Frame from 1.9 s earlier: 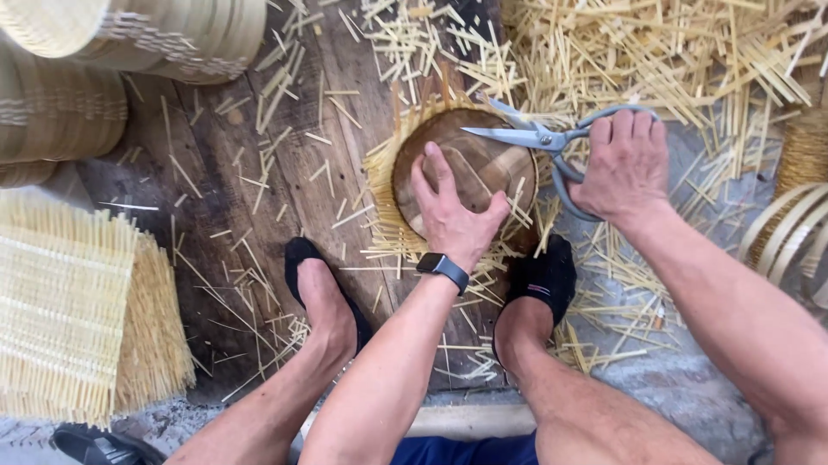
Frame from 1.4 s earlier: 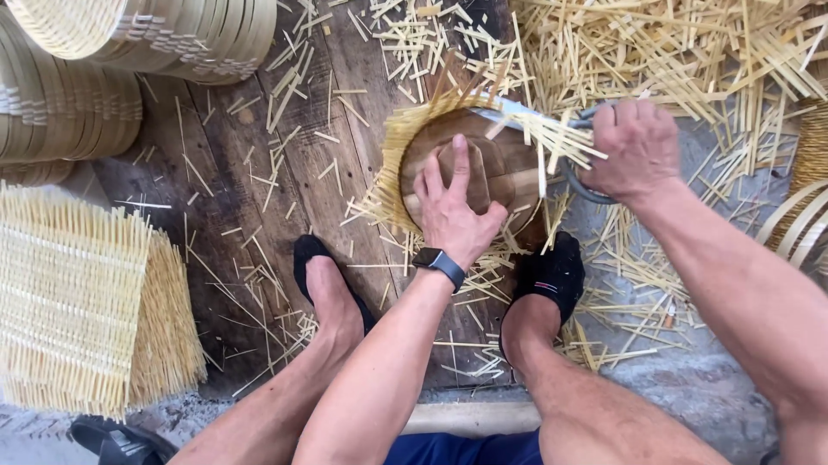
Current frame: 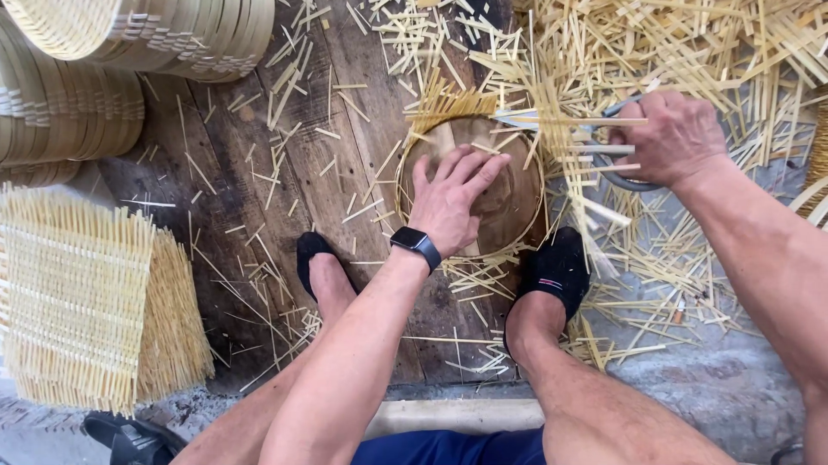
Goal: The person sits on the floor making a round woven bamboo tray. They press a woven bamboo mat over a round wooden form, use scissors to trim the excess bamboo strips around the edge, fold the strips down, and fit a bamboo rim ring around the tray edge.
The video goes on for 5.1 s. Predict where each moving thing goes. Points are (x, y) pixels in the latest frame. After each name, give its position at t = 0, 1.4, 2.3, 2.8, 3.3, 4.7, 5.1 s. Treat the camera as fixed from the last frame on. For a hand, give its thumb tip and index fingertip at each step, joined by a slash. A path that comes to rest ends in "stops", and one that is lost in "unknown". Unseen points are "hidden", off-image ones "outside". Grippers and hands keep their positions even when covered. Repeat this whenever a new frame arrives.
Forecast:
grey metal scissors: (576, 132) (561, 132) (583, 118) (620, 91) hidden (639, 108) (639, 108)
round wooden form with handle: (471, 185) (462, 198) (457, 193) stops
round woven bamboo tray: (471, 183) (467, 197) (465, 192) (466, 189) (454, 169) (465, 202) (471, 202)
left hand: (462, 219)/(504, 158) (498, 240)/(487, 221) (471, 226)/(482, 156) (476, 226)/(491, 167) (528, 290)/(519, 206) (518, 145)/(497, 141) (523, 134)/(501, 136)
right hand: (611, 137)/(647, 134) (581, 156)/(630, 116) (610, 132)/(648, 136) (627, 136)/(670, 132) unknown

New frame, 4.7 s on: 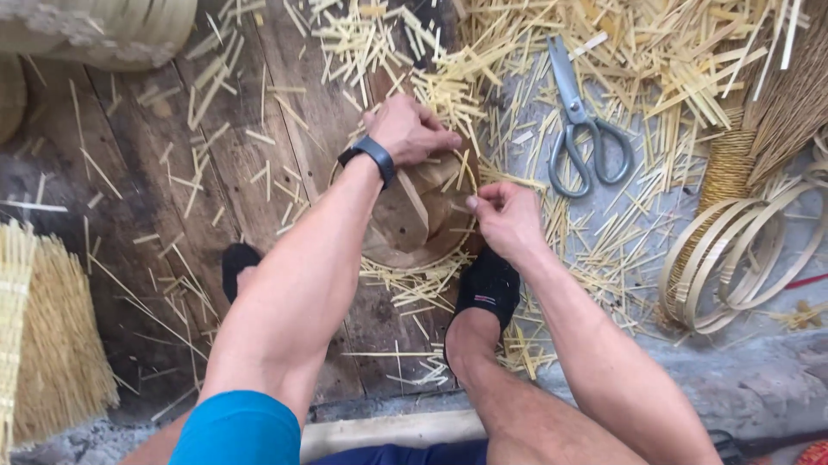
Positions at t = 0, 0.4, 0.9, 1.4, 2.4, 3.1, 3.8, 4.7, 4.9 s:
round wooden form with handle: (408, 200) (408, 200) (406, 226) (396, 206) (428, 230) (582, 188) (588, 208) (603, 205) (607, 205)
round woven bamboo tray: (408, 200) (412, 202) (417, 212) (416, 185) (396, 192) (365, 159) outside outside outside
left hand: (460, 144)/(439, 139) (465, 133)/(444, 133) (358, 182)/(347, 171) (339, 194)/(355, 191) (353, 192)/(360, 162) (442, 205)/(434, 174) (84, 98)/(100, 60) outside outside
right hand: (470, 203)/(477, 200) (480, 202)/(487, 202) (510, 190)/(511, 193) (484, 216)/(482, 209) (499, 198)/(506, 152) (584, 191)/(673, 156) (588, 196)/(670, 162) (594, 195)/(679, 162) (595, 195)/(681, 162)

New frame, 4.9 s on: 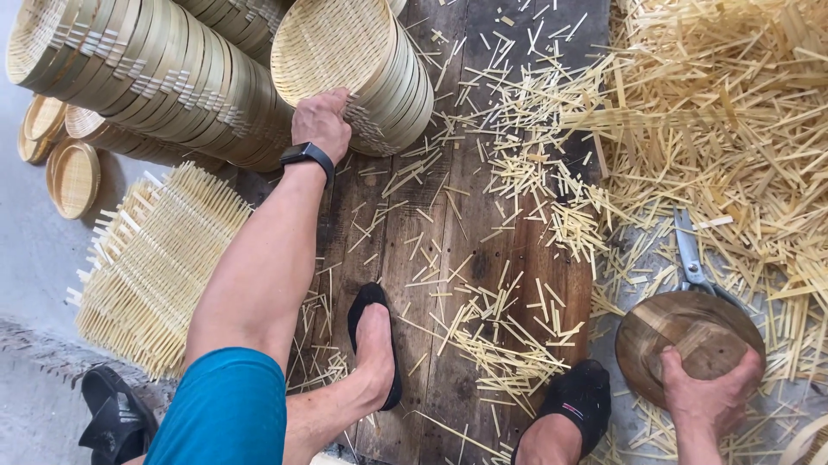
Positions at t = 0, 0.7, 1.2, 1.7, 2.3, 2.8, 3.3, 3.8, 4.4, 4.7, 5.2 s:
round wooden form with handle: (690, 350) (534, 288) (541, 280) hidden hidden hidden hidden hidden hidden hidden hidden
round woven bamboo tray: (333, 46) (342, 93) stops
woven bamboo mat: (162, 258) (162, 258) (184, 232) (525, 289) (529, 285) (545, 279) stops
bamboo rim ring: hidden hidden hidden hidden hidden outside (631, 290) (574, 287) (542, 275) (541, 283) (543, 286)
left hand: (331, 113)/(347, 93) (475, 257)/(472, 246) (212, 251)/(209, 255) (508, 371)/(529, 338) (466, 275)/(459, 262) (469, 251)/(434, 219) (513, 229)/(544, 239) (485, 234)/(495, 253) (478, 260)/(479, 250) stops
right hand: (669, 354)/(752, 352) (585, 310)/(582, 316) (611, 314)/(605, 313) (595, 308)/(592, 301) (608, 314)/(623, 302) outside (668, 408)/(675, 372) (694, 257)/(682, 282) (613, 289)/(623, 279) (614, 292)/(623, 286) (613, 295)/(623, 289)

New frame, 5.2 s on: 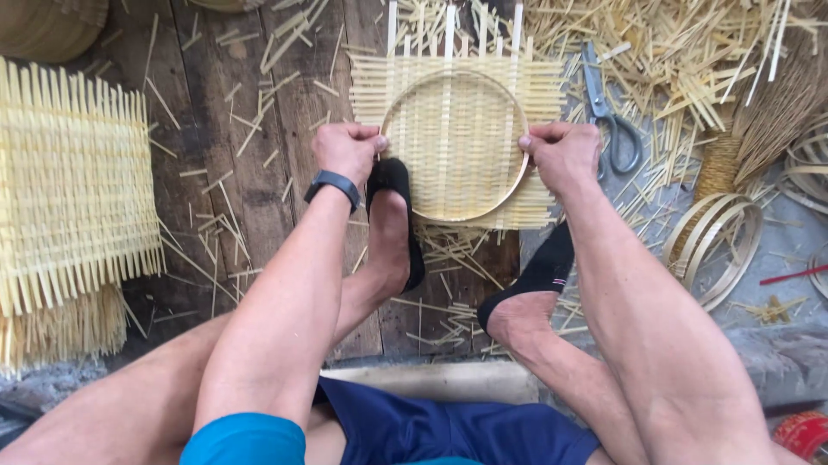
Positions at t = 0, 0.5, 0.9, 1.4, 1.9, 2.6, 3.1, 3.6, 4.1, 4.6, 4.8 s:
grey metal scissors: (600, 111) (600, 111) (600, 111) (600, 111) (600, 111) (595, 133) (619, 159) (573, 177) (556, 149) (546, 133) (546, 140)
woven bamboo mat: (455, 138) (453, 140) (484, 127) (455, 147) (488, 117) (467, 156) (457, 153) (455, 149) (470, 155) (467, 164) (462, 160)
bamboo rim ring: (454, 145) (451, 151) (473, 143) (455, 157) (482, 119) (458, 160) (450, 158) (451, 153) (463, 160) (460, 168) (455, 164)
left hand: (380, 134)/(373, 124) (400, 110)/(397, 92) (462, 70)/(461, 71) (453, 76)/(447, 93) (492, 108)/(498, 53) (489, 174)/(432, 114) (456, 184)/(481, 125) (453, 178)/(477, 123) (462, 185)/(493, 132) (443, 191)/(496, 146) (458, 198)/(496, 144)
right hand: (523, 137)/(531, 129) (466, 171)/(485, 126) (418, 216)/(418, 160) (478, 84)/(476, 94) (695, 107)/(693, 130) (582, 186)/(608, 164) (565, 196)/(572, 202) (539, 204)/(561, 212) (573, 163)/(585, 166) (547, 153)/(579, 145) (566, 150)/(578, 155)

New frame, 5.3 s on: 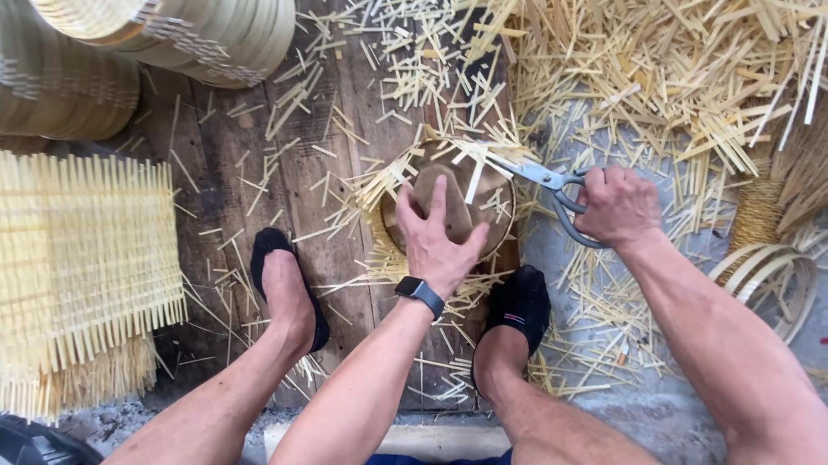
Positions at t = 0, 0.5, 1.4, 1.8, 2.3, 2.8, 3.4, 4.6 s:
grey metal scissors: (554, 181) (554, 179) (547, 169) (545, 172) (557, 181) (552, 184) (548, 182) (656, 164)
round wooden form with handle: (448, 203) (454, 206) (462, 206) (455, 209) (449, 210) (450, 214) (454, 217) (470, 231)
woven bamboo mat: (445, 203) (450, 206) (460, 204) (457, 208) (451, 210) (452, 213) (456, 217) (471, 231)
bamboo rim ring: (448, 203) (453, 206) (463, 206) (457, 209) (451, 210) (452, 213) (456, 217) (471, 231)
left hand: (479, 236)/(449, 177) (471, 234)/(468, 176) (457, 241)/(472, 178) (438, 240)/(482, 192) (473, 251)/(475, 213) (482, 239)/(445, 171) (459, 246)/(486, 181) (482, 165)/(469, 165)
right hand: (584, 191)/(597, 190) (571, 190)/(596, 188) (567, 187)/(589, 180) (566, 186)/(586, 182) (579, 189)/(595, 192) (570, 194)/(595, 187) (572, 196)/(586, 191) (523, 210)/(527, 208)

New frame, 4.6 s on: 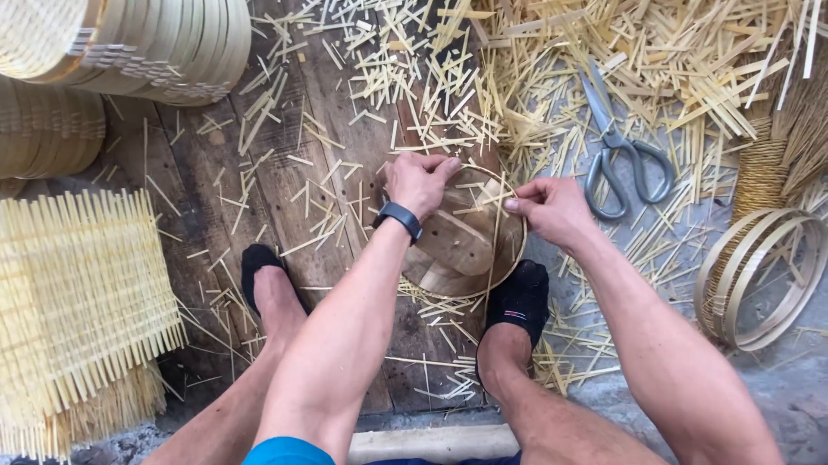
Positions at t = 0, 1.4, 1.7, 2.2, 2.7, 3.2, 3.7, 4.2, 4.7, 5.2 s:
round wooden form with handle: (455, 231) (454, 176) (459, 221) (473, 239) (612, 226) (620, 219) (625, 221) (570, 211) (446, 204) (405, 231)
woven bamboo mat: (455, 231) (453, 178) (450, 214) (444, 229) (425, 187) (276, 16) outside (21, 33) (21, 33) hidden
bamboo rim ring: (455, 231) (453, 178) (450, 214) (447, 232) (425, 187) (276, 16) outside (21, 33) (21, 33) hidden
woven bamboo mat: (80, 291) (80, 291) (80, 291) (80, 291) (80, 291) (80, 291) (80, 291) (80, 291) (54, 327) (138, 289)
left hand: (458, 162)/(447, 162) (413, 229)/(418, 226) (404, 265)/(393, 238) (401, 212)/(409, 191) (378, 250)/(363, 221) (243, 148)/(268, 132) (39, 67)/(50, 54) (307, 145)/(283, 116) (150, 260)/(54, 248) (69, 298)/(67, 264)
right hand: (508, 204)/(514, 200) (499, 213)/(497, 220) (494, 265)/(539, 205) (482, 287)/(500, 228) (585, 243)/(625, 202) (589, 238)/(628, 201) (595, 240)/(634, 205) (605, 229)/(607, 194) (516, 226)/(510, 221) (484, 238)/(500, 191)

